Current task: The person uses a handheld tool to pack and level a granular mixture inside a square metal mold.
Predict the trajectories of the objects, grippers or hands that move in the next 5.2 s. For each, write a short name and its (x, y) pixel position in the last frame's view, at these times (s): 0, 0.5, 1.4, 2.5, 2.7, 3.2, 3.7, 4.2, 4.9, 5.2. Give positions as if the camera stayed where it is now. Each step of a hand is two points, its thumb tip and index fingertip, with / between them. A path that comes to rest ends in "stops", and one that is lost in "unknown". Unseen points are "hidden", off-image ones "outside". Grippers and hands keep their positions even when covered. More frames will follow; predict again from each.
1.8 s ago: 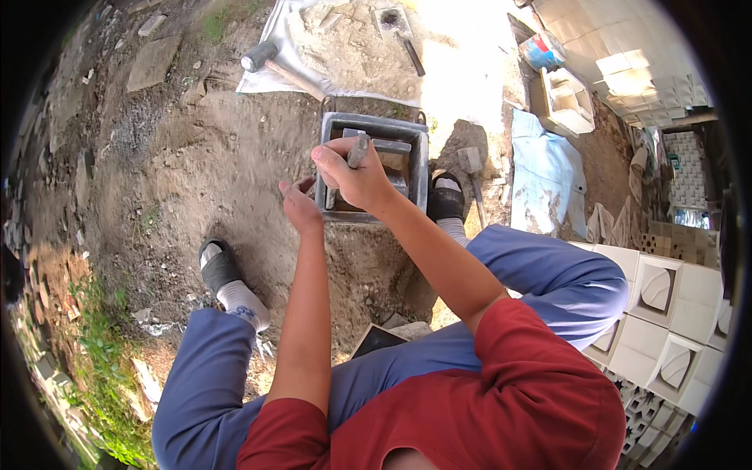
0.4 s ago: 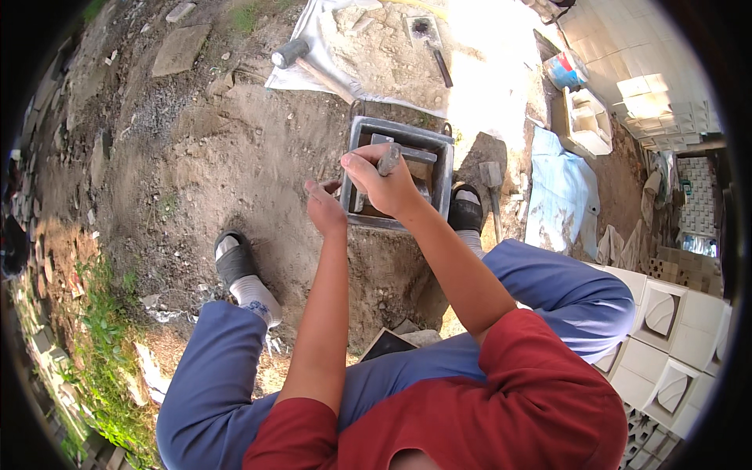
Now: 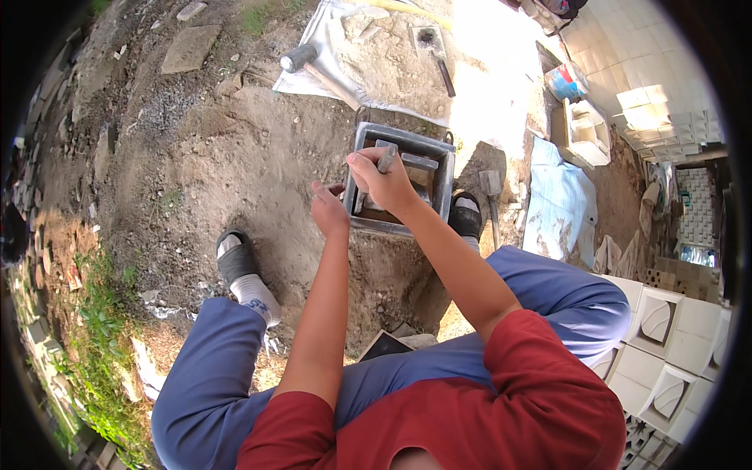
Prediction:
flat metal tamping bar: (380, 169) (395, 167) (377, 136) (398, 133) (403, 134) (414, 121) (400, 116) (390, 124) (410, 122) (406, 121)
right hand: (352, 157)/(361, 179) (365, 147)/(378, 170) (350, 127)/(366, 150) (377, 118)/(393, 140) (381, 116)/(399, 140) (398, 101)/(413, 124) (377, 99)/(395, 119) (362, 111)/(383, 130) (368, 110)/(387, 130) (378, 107)/(390, 132)

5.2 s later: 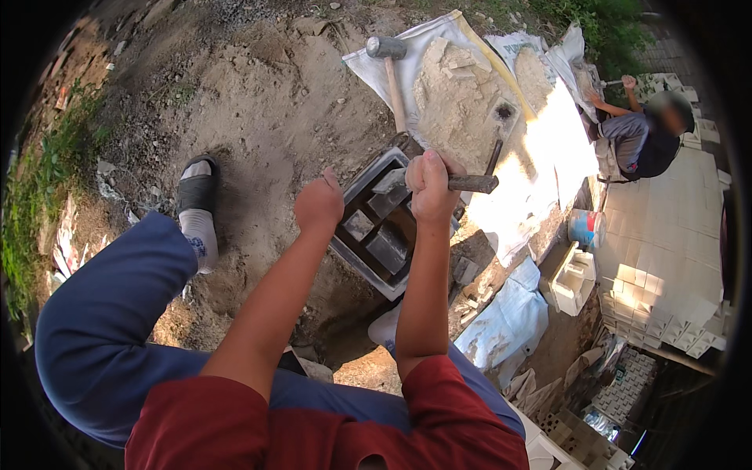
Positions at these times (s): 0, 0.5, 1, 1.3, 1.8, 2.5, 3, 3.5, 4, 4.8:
flat metal tamping bar: (438, 181) (426, 187) (419, 197) (414, 213) (404, 202) (401, 193) (410, 196) (396, 203) (385, 214) (375, 226)
left hand: (328, 171)/(326, 196) (326, 172)/(323, 196) (325, 171)/(324, 195) (324, 171)/(324, 195) (324, 172)/(324, 197) (327, 170)/(326, 194) (326, 172)/(324, 196) (315, 169)/(318, 192) (311, 164)/(327, 190) (310, 163)/(329, 190)
right hand: (423, 150)/(417, 180) (412, 156)/(413, 187) (401, 170)/(402, 201) (400, 182)/(403, 212) (384, 176)/(388, 205) (379, 167)/(383, 192) (380, 165)/(386, 195) (371, 175)/(380, 205) (362, 191)/(364, 212) (350, 203)/(353, 223)

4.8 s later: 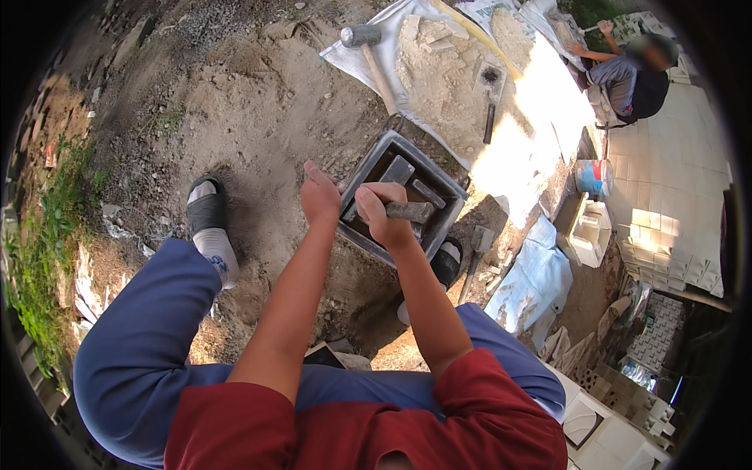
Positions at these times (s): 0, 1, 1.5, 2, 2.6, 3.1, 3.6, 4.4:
flat metal tamping bar: (388, 210) (405, 209) (395, 199) (383, 208) (394, 196) (397, 186) (410, 179) (433, 165)
right hand: (359, 192)/(366, 210) (366, 182)/(376, 209) (366, 179)/(371, 204) (358, 185)/(364, 204) (370, 174)/(377, 202) (378, 161)/(385, 185) (382, 162)/(389, 186) (403, 136)/(409, 167)

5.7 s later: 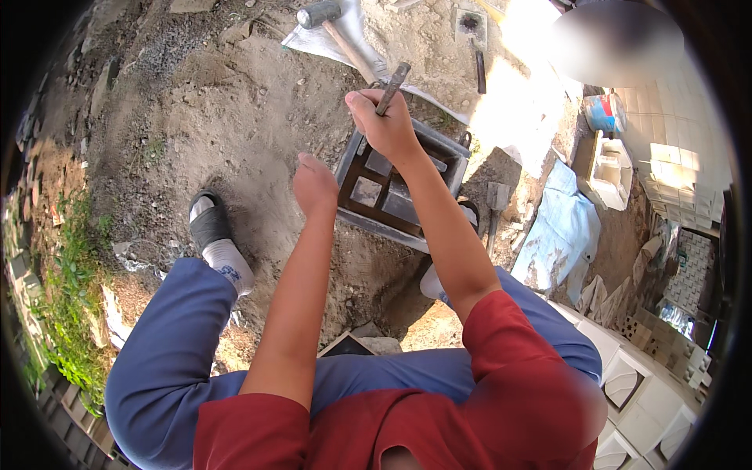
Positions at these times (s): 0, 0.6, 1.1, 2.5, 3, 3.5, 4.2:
flat metal tamping bar: (383, 108) (402, 103) (390, 106) (380, 111) (400, 125) (413, 124) (406, 132)
right hand: (350, 98)/(364, 123) (366, 87)/(375, 118) (361, 92)/(370, 121) (354, 99)/(367, 126) (375, 99)/(384, 128) (376, 101)/(384, 133) (377, 112)/(386, 141)

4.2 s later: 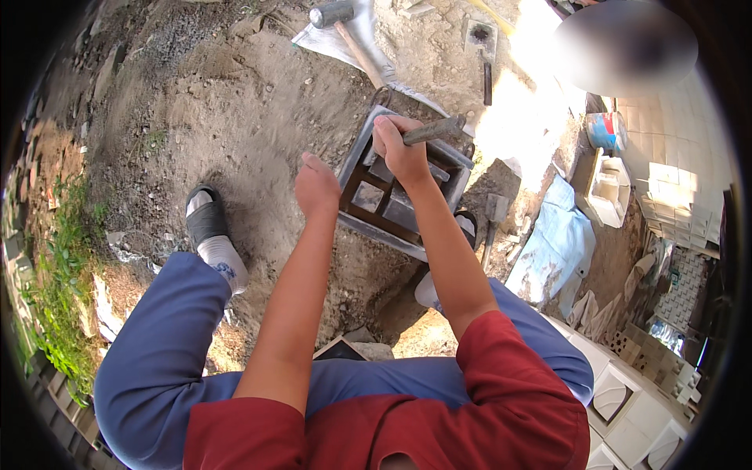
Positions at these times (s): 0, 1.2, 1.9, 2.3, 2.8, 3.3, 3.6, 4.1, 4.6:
flat metal tamping bar: (409, 137) (413, 105) (415, 128) (408, 145) (410, 137) (415, 126) (414, 118) (402, 128) (406, 144)
right hand: (382, 115)/(388, 145) (387, 88)/(390, 117) (377, 107)/(386, 136) (381, 119)/(389, 147) (389, 108)/(393, 138) (389, 99)/(393, 129) (397, 92)/(398, 121) (375, 103)/(378, 132) (384, 117)/(385, 147)

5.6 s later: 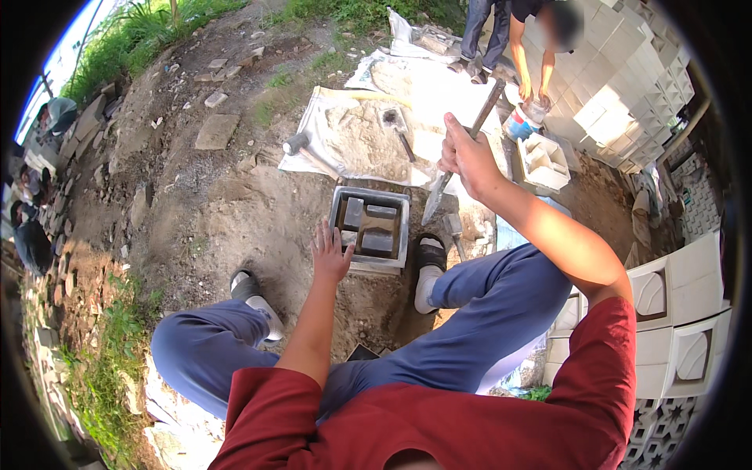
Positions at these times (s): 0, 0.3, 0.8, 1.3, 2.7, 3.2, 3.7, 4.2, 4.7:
flat metal tamping bar: (463, 150) (465, 159) (495, 190) (446, 213) (357, 186) (345, 198) (348, 198) (351, 193) (352, 192)
left hand: (351, 245)/(335, 226) (347, 254)/(334, 240) (352, 237)/(337, 226) (354, 231)/(339, 213) (312, 222)/(331, 218) (331, 226)/(340, 219) (332, 225)/(341, 219) (325, 229)/(334, 223) (323, 232)/(327, 240)
right hand: (447, 114)/(462, 146) (451, 124)/(462, 153) (482, 159)/(491, 189) (436, 181)/(444, 209) (358, 159)/(358, 185) (334, 185)/(351, 204) (331, 188)/(343, 203) (337, 178)/(347, 198) (336, 179)/(345, 197)

